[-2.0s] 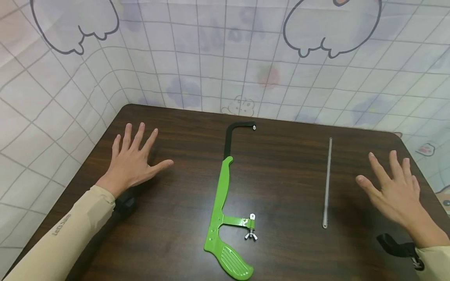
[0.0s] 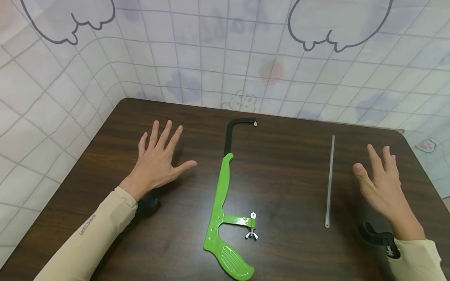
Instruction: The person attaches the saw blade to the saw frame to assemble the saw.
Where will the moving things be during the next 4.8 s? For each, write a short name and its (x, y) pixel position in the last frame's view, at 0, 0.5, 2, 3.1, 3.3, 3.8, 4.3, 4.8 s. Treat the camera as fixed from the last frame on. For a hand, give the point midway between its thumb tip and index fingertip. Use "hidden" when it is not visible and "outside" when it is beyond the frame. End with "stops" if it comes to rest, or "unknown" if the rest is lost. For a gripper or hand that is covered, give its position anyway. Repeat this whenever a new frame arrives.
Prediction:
right hand: (357, 154) (353, 155) (338, 165) (329, 174) (328, 175) stops

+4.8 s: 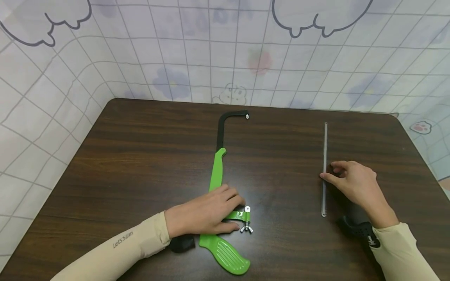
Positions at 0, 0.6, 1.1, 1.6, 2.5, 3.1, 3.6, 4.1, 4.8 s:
right hand: (321, 168) (322, 169) (324, 169) (326, 170) (328, 167) (331, 166) (329, 166) (329, 167) (324, 173)

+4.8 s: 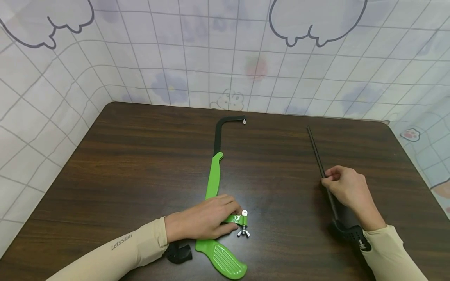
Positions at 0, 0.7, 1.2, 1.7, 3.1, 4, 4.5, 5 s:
thin silver hacksaw blade: (321, 172) (321, 173) (320, 171) (320, 172) (320, 172) (317, 168) (315, 167) (312, 166)
right hand: (319, 177) (318, 181) (317, 183) (317, 184) (318, 186) (314, 181) (312, 180) (308, 179)

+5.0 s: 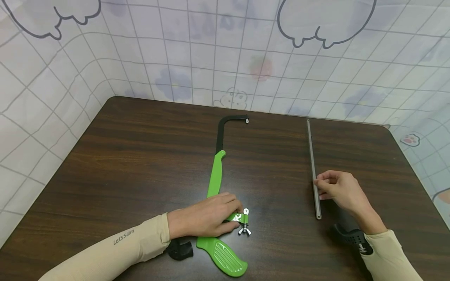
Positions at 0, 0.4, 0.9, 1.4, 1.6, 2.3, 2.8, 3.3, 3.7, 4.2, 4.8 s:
thin silver hacksaw blade: (314, 167) (310, 168) (304, 167) (296, 167) (294, 166) (290, 164) (287, 163) (283, 163) (279, 164) (274, 165) (268, 166)
right hand: (310, 180) (307, 180) (301, 180) (293, 180) (291, 178) (287, 177) (284, 177) (280, 176) (277, 177) (273, 178) (268, 179)

